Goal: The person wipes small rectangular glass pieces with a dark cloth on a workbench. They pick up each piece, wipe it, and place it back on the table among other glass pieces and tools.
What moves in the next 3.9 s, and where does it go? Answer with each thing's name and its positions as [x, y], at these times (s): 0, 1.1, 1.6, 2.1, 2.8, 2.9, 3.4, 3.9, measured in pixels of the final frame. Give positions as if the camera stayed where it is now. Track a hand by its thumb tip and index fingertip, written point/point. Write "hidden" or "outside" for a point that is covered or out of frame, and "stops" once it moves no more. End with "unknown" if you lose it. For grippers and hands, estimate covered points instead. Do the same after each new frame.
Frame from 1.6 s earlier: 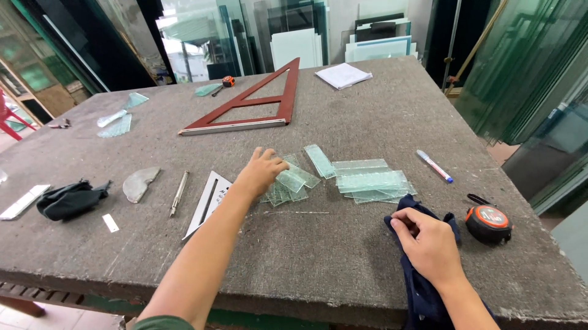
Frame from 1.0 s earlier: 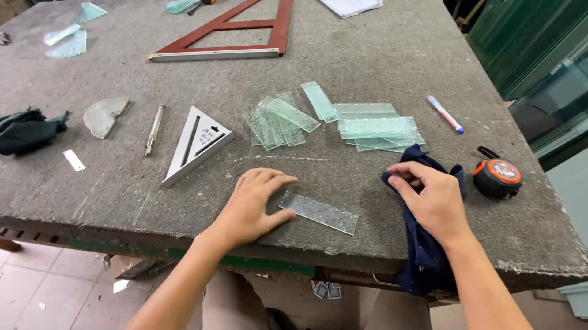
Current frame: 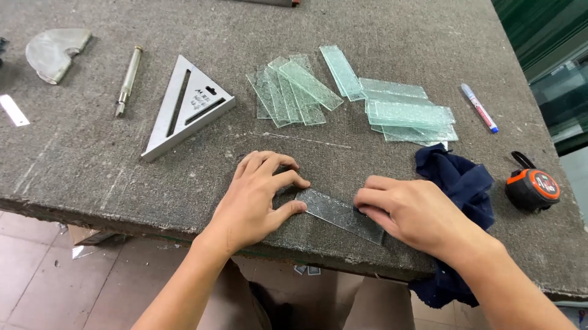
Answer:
dark navy cloth: [455, 197] [450, 205] [454, 209] [446, 193] [452, 240] [452, 238] [463, 209] [458, 204]
right hand: [363, 213]/[364, 211] [351, 207]/[357, 208] [356, 196]/[361, 194] [331, 195]/[336, 195] [434, 189]/[434, 187] [432, 191]/[430, 188] [353, 204]/[355, 205] [336, 195]/[336, 196]

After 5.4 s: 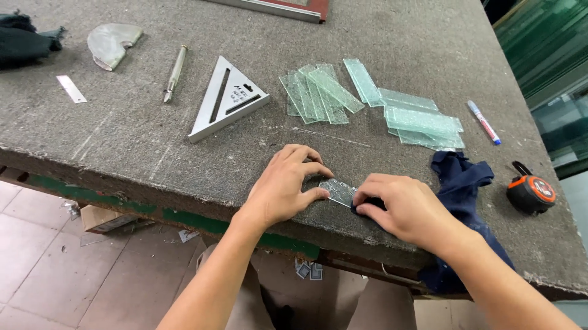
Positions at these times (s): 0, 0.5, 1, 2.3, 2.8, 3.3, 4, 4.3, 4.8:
dark navy cloth: [464, 202] [451, 206] [453, 199] [453, 222] [455, 224] [459, 216] [454, 195] [447, 184] [443, 185]
rectangular textured glass piece: [349, 197] [333, 190] [347, 197] [358, 199] [359, 202] [419, 116] [418, 123] stops
left hand: [330, 195]/[327, 180] [328, 195]/[325, 180] [328, 194]/[326, 179] [327, 194]/[330, 176] [349, 209]/[355, 186] [401, 123]/[404, 107] [333, 67]/[357, 64] [339, 70]/[372, 71] [338, 71]/[358, 76]
right hand: [359, 207]/[363, 207] [346, 201]/[349, 203] [363, 207]/[364, 205] [430, 199]/[428, 198] [437, 196]/[435, 197] [445, 193]/[439, 196] [442, 192]/[437, 196] [439, 191]/[433, 194] [434, 195]/[431, 196]

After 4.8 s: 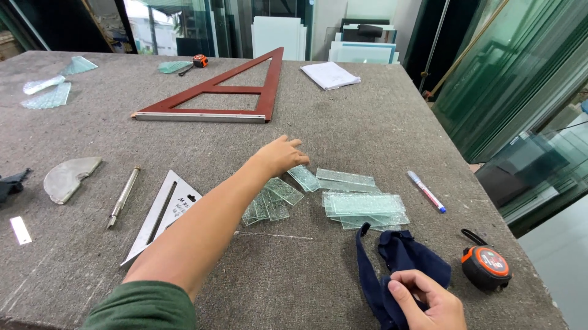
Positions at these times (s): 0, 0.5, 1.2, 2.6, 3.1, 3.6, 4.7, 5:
dark navy cloth: [400, 270] [400, 271] [407, 329] [410, 329] [412, 303] [407, 293] [407, 309] [411, 305]
small stack of bluish glass pieces: [301, 175] [297, 171] [184, 245] [170, 257] stops
left hand: [285, 164]/[305, 165] [273, 158]/[292, 155] [145, 253]/[174, 229] [271, 327]/[273, 286] [270, 319]/[264, 289] [270, 313]/[269, 293] [266, 316]/[265, 293] [267, 314]/[265, 296]
right hand: [393, 284]/[391, 285] [392, 285]/[391, 286] [415, 288]/[408, 284] [355, 265]/[356, 238] [323, 310]/[320, 304] [322, 305]/[330, 309] [322, 302]/[321, 302] [308, 299]/[312, 302]

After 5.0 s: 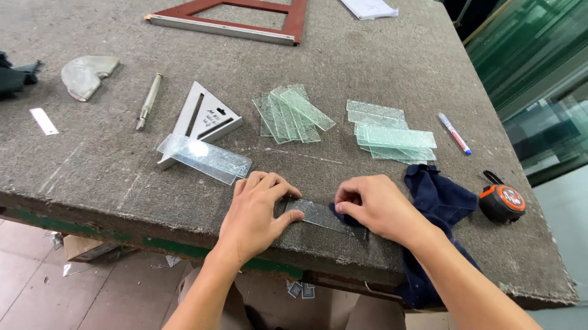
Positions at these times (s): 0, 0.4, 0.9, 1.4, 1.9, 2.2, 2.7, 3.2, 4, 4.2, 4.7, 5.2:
dark navy cloth: [439, 215] [437, 217] [437, 217] [432, 214] [416, 239] [434, 232] [418, 246] [440, 219] [436, 213] [438, 213] [432, 227] [436, 250]
left hand: [301, 214]/[298, 200] [300, 216]/[297, 200] [300, 215]/[297, 200] [301, 215]/[296, 199] [301, 216]/[295, 197] [301, 217]/[290, 191] [300, 218]/[292, 197] [302, 218]/[299, 188] [301, 209]/[292, 207] [300, 211]/[290, 210] [301, 211]/[292, 210] [304, 190]/[302, 198]
right hand: [339, 206]/[341, 209] [342, 202]/[346, 203] [334, 204]/[336, 205] [329, 204]/[333, 205] [349, 186]/[351, 190] [306, 194]/[305, 198] [367, 181]/[362, 176] [325, 192]/[323, 192] [336, 216]/[337, 217] [348, 218]/[347, 222] [360, 217]/[362, 226] [421, 169]/[415, 172]

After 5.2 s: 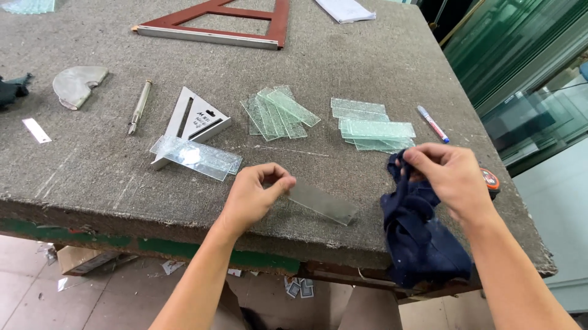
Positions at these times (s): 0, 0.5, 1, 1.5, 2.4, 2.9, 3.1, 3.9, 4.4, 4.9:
dark navy cloth: [421, 229] [428, 212] [424, 211] [420, 211] [420, 211] [422, 213] [421, 210] [427, 217] [429, 217] [434, 219]
rectangular textured glass piece: [319, 201] [332, 211] [329, 214] [328, 214] [324, 221] [323, 219] [323, 213] [379, 165] [381, 170] [366, 184]
left hand: [295, 181]/[294, 189] [322, 169]/[318, 178] [319, 169]/[314, 179] [317, 171]/[313, 179] [317, 173]/[313, 184] [314, 172]/[311, 183] [308, 170]/[308, 178] [341, 185]/[336, 197] [358, 200]/[344, 213] [364, 206]/[358, 211]
right hand: [402, 155]/[397, 159] [326, 175]/[324, 174] [329, 185]/[327, 189] [326, 181]/[325, 187] [322, 184]/[321, 191] [320, 184]/[318, 189] [339, 199]/[336, 206] [384, 191]/[380, 190] [375, 193]/[374, 189] [372, 186]/[372, 180]

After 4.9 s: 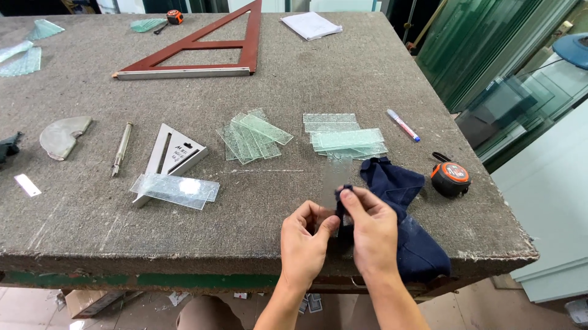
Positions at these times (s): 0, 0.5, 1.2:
dark navy cloth: [404, 220] [404, 220] [383, 221]
rectangular textured glass piece: [336, 194] [332, 192] [318, 167]
left hand: [337, 216]/[331, 222] [332, 215]/[329, 220] [318, 192]/[317, 194]
right hand: [343, 195]/[343, 190] [339, 198]/[337, 196] [373, 192]/[368, 193]

